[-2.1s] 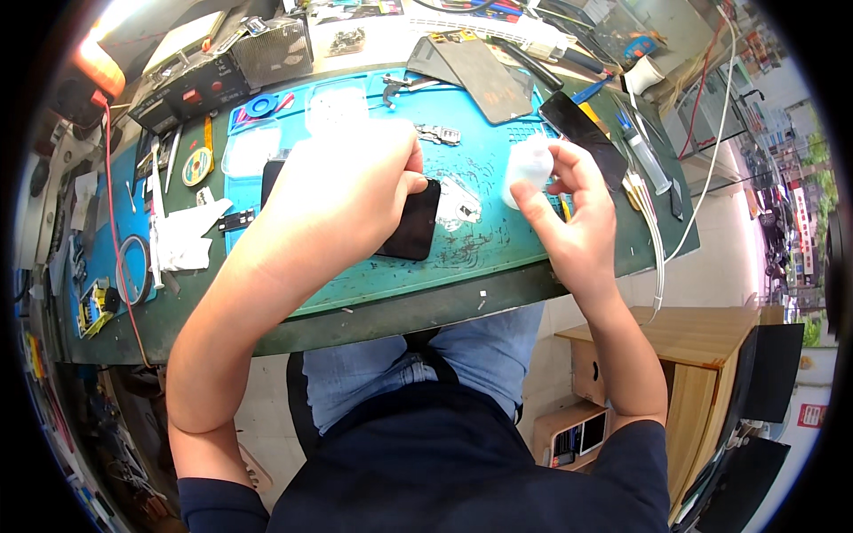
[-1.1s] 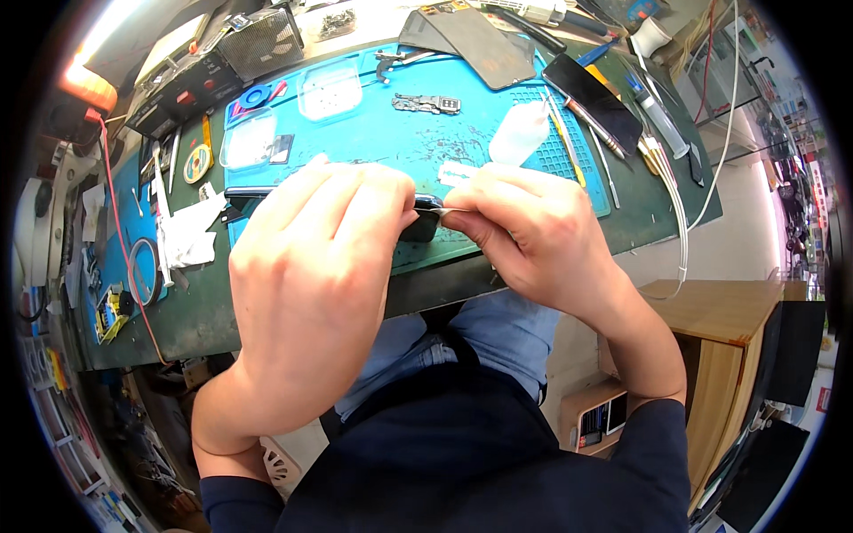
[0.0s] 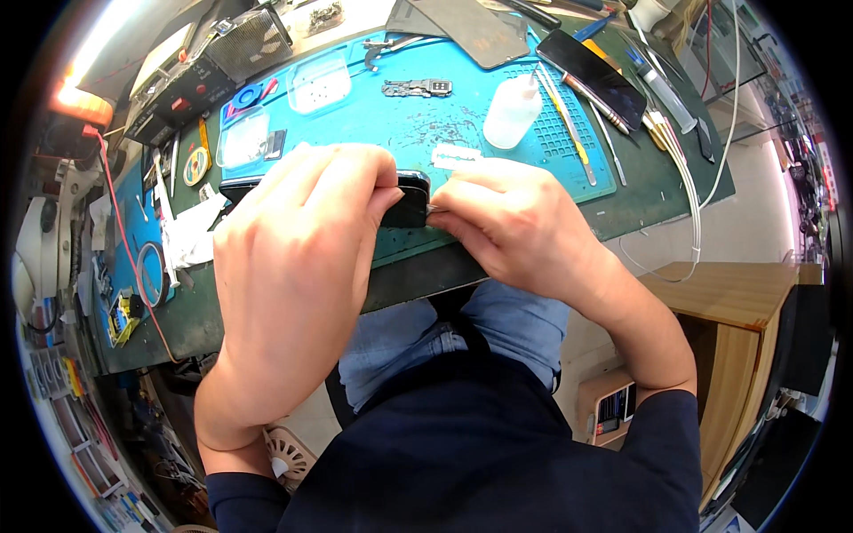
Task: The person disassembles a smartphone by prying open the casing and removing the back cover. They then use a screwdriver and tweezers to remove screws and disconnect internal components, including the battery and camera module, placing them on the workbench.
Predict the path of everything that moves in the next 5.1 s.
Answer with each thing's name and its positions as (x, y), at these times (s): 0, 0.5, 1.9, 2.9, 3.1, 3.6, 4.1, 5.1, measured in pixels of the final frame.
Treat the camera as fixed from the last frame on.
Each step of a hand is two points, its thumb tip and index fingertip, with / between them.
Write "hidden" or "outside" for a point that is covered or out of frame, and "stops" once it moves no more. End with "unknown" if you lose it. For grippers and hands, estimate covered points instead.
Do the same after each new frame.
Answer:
black smartphone with open back: (397, 204) (339, 174) (223, 147) (191, 171) (238, 165) (236, 170) (232, 177) (263, 181)
thin whitish pry card: (433, 209) (416, 187) (249, 128) (256, 151) (277, 164) (328, 195) (343, 219) (385, 179)
left hand: (373, 193)/(371, 179) (355, 217)/(344, 120) (283, 169)/(188, 82) (225, 132)/(172, 127) (274, 135)/(223, 123) (274, 141)/(224, 116) (267, 151)/(218, 135) (271, 176)/(228, 160)
right hand: (445, 226)/(453, 217) (415, 205)/(428, 197) (247, 159)/(284, 156) (292, 175)/(295, 165) (331, 177)/(341, 169) (325, 213)/(352, 205) (348, 232)/(360, 224) (399, 191)/(402, 164)

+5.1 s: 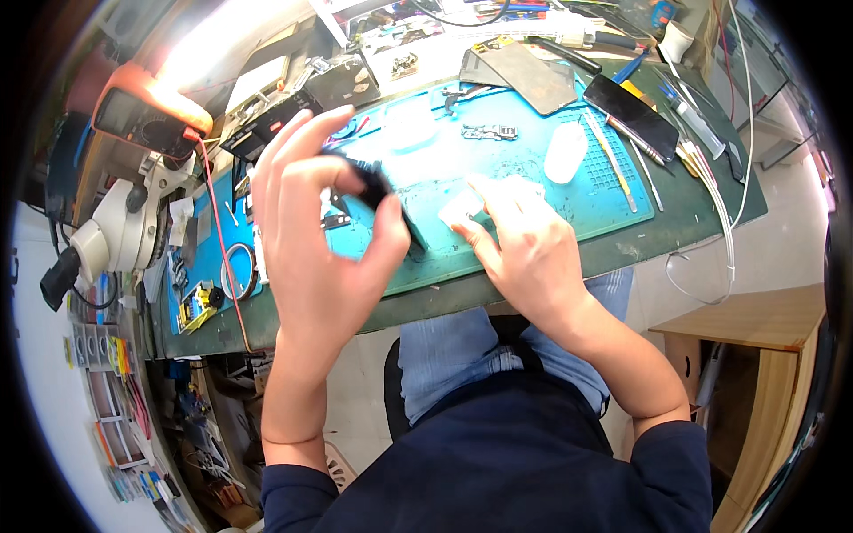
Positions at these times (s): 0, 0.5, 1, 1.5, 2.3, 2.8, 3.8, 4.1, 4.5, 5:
black smartphone with open back: (373, 200) (346, 295) (345, 301) (380, 315) (381, 284) (397, 269) (443, 245) (443, 245) (430, 240) (430, 233)
translucent squeeze bottle: (565, 152) (565, 152) (565, 152) (565, 152) (565, 152) (565, 152) (647, 57) outside hidden hidden
thin whitish pry card: (461, 209) (454, 209) (454, 209) (454, 209) (451, 217) (571, 198) (657, 182) stops
left hand: (376, 198)/(349, 180) (372, 371)/(280, 327) (362, 364)/(271, 343) (412, 388)/(302, 329) (360, 304)/(372, 273) (356, 297)/(372, 271) (396, 313)/(358, 234) (398, 308)/(369, 221) (384, 307)/(343, 219) (396, 306)/(341, 221)
right hand: (472, 219)/(475, 197) (445, 282)/(433, 255) (417, 305)/(394, 239) (422, 289)/(407, 236) (474, 228)/(467, 206) (574, 203)/(582, 191) (640, 57)/(656, 36) outside unknown

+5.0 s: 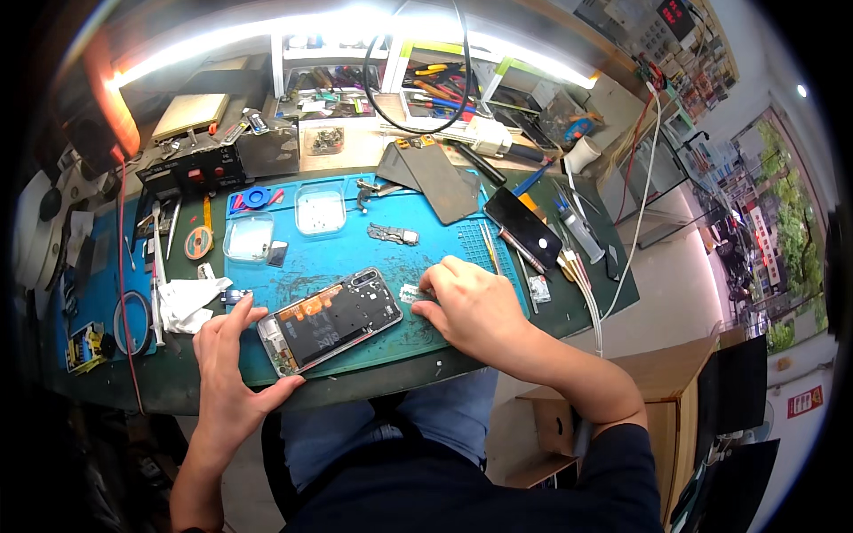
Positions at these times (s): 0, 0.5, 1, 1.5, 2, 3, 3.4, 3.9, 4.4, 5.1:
black smartphone with open back: (329, 321) (353, 318) (373, 306) stops
double-edged razor blade: (414, 294) (463, 244) stops
metal tweezers with yellow band: (492, 253) (492, 253) (486, 274) (388, 356) (385, 357) (475, 319) (474, 294) stops
left hand: (291, 384)/(249, 297) (325, 385)/(274, 298) (330, 382)/(307, 320) (339, 390)/(343, 360) (341, 392)/(343, 365) (331, 396)/(338, 370) (319, 382)/(324, 361) (279, 373)/(291, 348) (286, 367)/(298, 344) (297, 372)/(311, 353)
right hand: (416, 309)/(434, 295) (479, 234)/(488, 229) (516, 270)/(506, 252) (401, 391)/(382, 366) (393, 385)/(377, 365) (471, 318)/(458, 297) (540, 279)/(542, 269) (567, 284)/(570, 283) (536, 288)/(539, 289) (534, 286)/(543, 290)

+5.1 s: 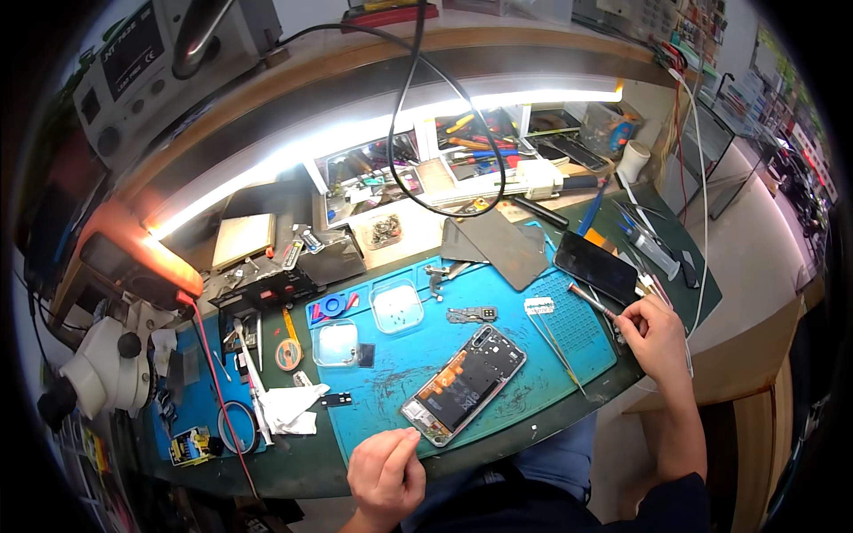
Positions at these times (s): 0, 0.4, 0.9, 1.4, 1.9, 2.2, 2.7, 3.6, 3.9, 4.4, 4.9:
gold-handled craft knife: hidden hidden hidden hidden (454, 235) (440, 383) (419, 403) (513, 391) (535, 400) (520, 442) (519, 437)
crumpled white tissue: (295, 422) (295, 422) (295, 422) (295, 422) (302, 424) (281, 429) (346, 440) (266, 399) (284, 408) stops
flat white wiping cloth: (291, 401) (291, 401) (291, 401) (291, 401) (291, 401) (304, 407) (365, 398) (335, 405) stops
left hand: (402, 450)/(412, 435) (414, 452)/(423, 436) (420, 454)/(430, 439) (429, 455)/(432, 435) (314, 431)/(303, 420) (256, 425)/(252, 422) (336, 448)/(336, 426) (267, 413)/(257, 404) (323, 431)/(313, 411) (388, 442)/(382, 414) (452, 457)/(433, 423)
right hand: (619, 320)/(628, 321) (559, 315)/(562, 307) (380, 164)/(384, 162) (399, 159)/(400, 154) (425, 276)/(421, 270) (422, 391)/(396, 388) (396, 405)/(375, 413) (516, 383)/(477, 382) (517, 403)/(499, 398) (483, 458)/(475, 435) (482, 457)/(478, 434)

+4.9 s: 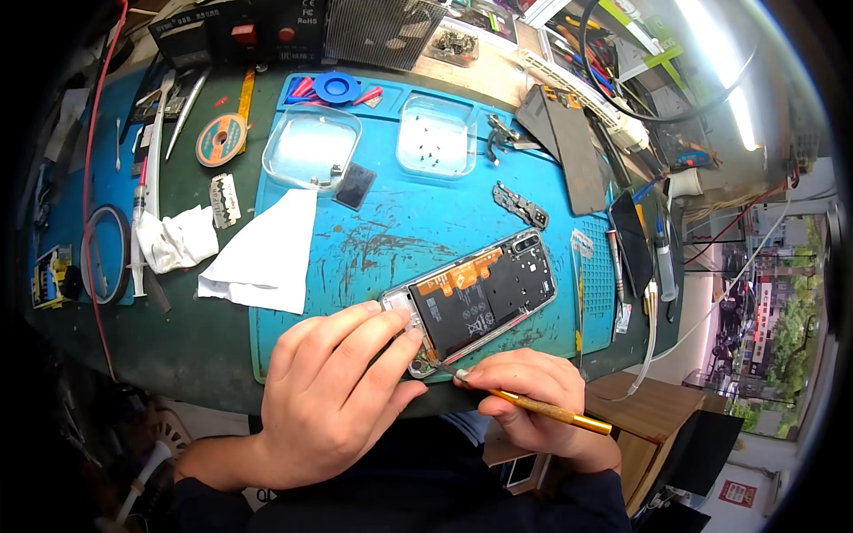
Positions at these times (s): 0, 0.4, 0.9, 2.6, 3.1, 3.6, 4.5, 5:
gold-handled craft knife: (526, 401) (531, 393) (526, 403) (517, 400) (518, 399) (514, 404) (510, 410) (502, 414)
right hand: (464, 409)/(467, 375) (468, 400)/(466, 373) (467, 399)/(464, 378) (464, 398)/(458, 378) (466, 397)/(457, 377) (463, 400)/(455, 384) (468, 403)/(453, 392) (459, 410)/(449, 396)

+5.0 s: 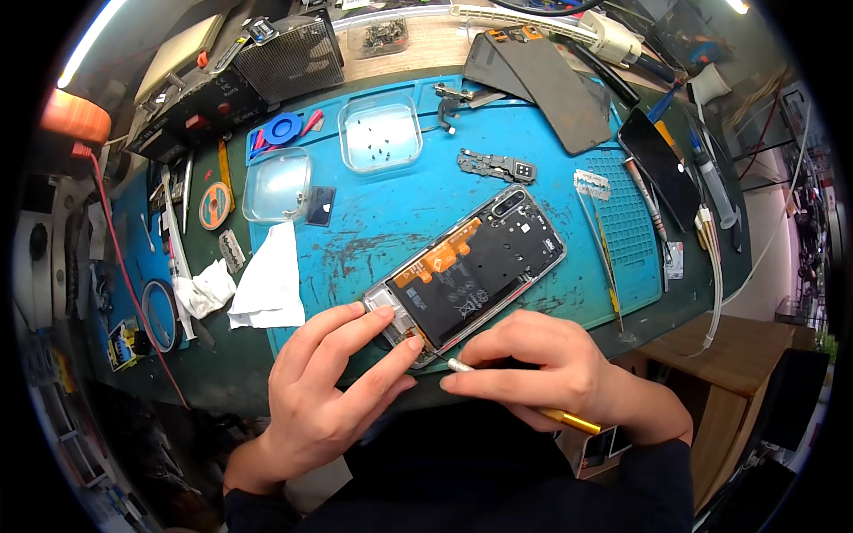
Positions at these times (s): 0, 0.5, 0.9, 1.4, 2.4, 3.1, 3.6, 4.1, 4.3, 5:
metal tweezers with yellow band: (606, 264) (606, 264) (606, 264) (606, 264) (606, 264) (606, 264) (596, 231) (505, 404) (491, 403) (502, 400)
gold-handled craft knife: (522, 398) (522, 402) (520, 396) (520, 396) (510, 415) (588, 330) (654, 238) stops
right hand: (483, 395)/(455, 384) (484, 400)/(461, 385) (483, 395)/(461, 378) (474, 392)/(459, 376) (479, 390)/(450, 367) (587, 304)/(577, 281) (608, 280)/(589, 247) (474, 404)/(468, 386) (471, 396)/(464, 382) (469, 384)/(463, 368)

